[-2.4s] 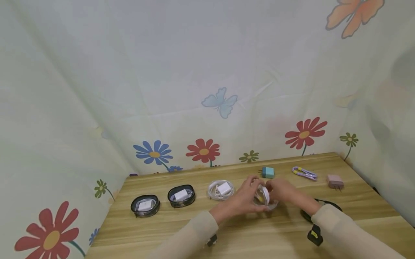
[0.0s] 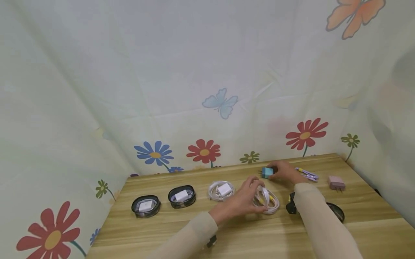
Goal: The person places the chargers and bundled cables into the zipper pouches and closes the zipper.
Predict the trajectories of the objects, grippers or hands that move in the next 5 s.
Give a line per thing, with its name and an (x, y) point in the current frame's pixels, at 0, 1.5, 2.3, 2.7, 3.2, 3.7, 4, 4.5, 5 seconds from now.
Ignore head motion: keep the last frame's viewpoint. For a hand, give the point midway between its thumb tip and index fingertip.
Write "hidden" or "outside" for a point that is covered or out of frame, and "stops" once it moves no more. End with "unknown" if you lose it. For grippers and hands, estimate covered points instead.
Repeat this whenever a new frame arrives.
teal charger: (268, 173) (272, 161) (269, 166) (269, 173) (270, 187) (267, 193) stops
right hand: (262, 172) (266, 161) (264, 166) (263, 173) (264, 187) (261, 194) (261, 196) (264, 191) (269, 181)

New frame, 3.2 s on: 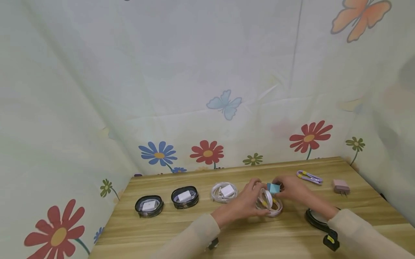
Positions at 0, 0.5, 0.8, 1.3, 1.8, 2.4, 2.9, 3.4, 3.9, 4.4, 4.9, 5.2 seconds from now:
clear zipper pouch with white trim: (269, 204) (268, 201) (267, 201) (269, 201) (270, 200) (271, 203) (270, 202) (269, 204) (270, 203) (270, 199) (271, 197) (270, 195)
teal charger: (274, 189) (270, 195) (267, 196) (266, 196) (269, 197) (271, 200) (270, 198) (268, 201) (270, 200) (270, 198) (271, 195) (271, 194)
right hand: (267, 189) (264, 196) (264, 198) (267, 193) (272, 183) (270, 186) (271, 189) (272, 191) (273, 190) (274, 198) (268, 202) (266, 203)

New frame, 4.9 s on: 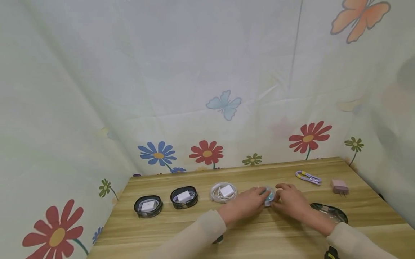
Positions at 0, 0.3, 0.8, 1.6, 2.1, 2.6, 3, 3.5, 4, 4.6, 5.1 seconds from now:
right hand: (268, 203) (266, 203) (268, 201) (273, 191) (268, 184) (270, 186) (272, 195) (271, 200) (271, 193) (266, 184) (266, 184)

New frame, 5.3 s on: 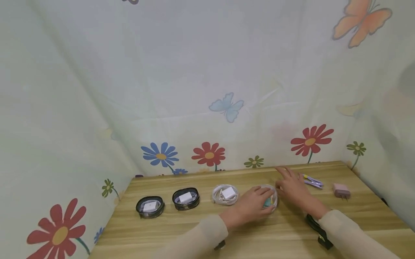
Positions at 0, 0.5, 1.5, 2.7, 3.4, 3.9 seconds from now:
right hand: (271, 188) (276, 196) (273, 193) (263, 185) (264, 185) (280, 181)

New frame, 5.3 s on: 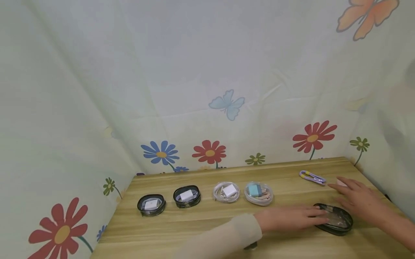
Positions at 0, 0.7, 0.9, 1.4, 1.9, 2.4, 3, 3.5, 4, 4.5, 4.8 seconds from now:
clear zipper pouch with black trim: (332, 219) (320, 211) (320, 210) (314, 210) (316, 213) (315, 212) (315, 210) (315, 209) (308, 208) stops
left hand: (314, 222) (312, 221) (314, 220) (312, 220) (316, 210) (315, 208) (315, 207) (313, 205) (307, 203) stops
right hand: (325, 192) (322, 191) (323, 191) (323, 191) (326, 186) (324, 183) (318, 180) (311, 173) (308, 174) (307, 177) (308, 178)

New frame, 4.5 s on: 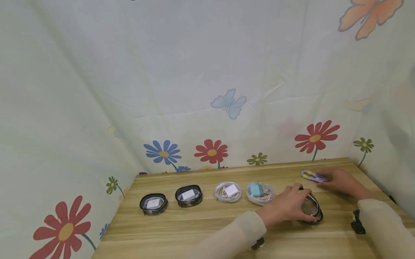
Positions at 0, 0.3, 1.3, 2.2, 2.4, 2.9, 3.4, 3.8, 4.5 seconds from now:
clear zipper pouch with black trim: (309, 208) (309, 208) (310, 208) (311, 207) (311, 206) (312, 204) (312, 199) stops
bundled purple cable with yellow tie: (314, 176) (314, 176) (314, 175) (317, 167) (316, 166) (316, 168) (317, 183) (313, 191) (312, 195)
left hand: (308, 203) (308, 204) (308, 205) (309, 203) (309, 202) (309, 200) (307, 192) stops
right hand: (310, 178) (310, 178) (308, 176) (311, 168) (310, 167) (310, 170) (313, 184) (307, 192) (309, 198)

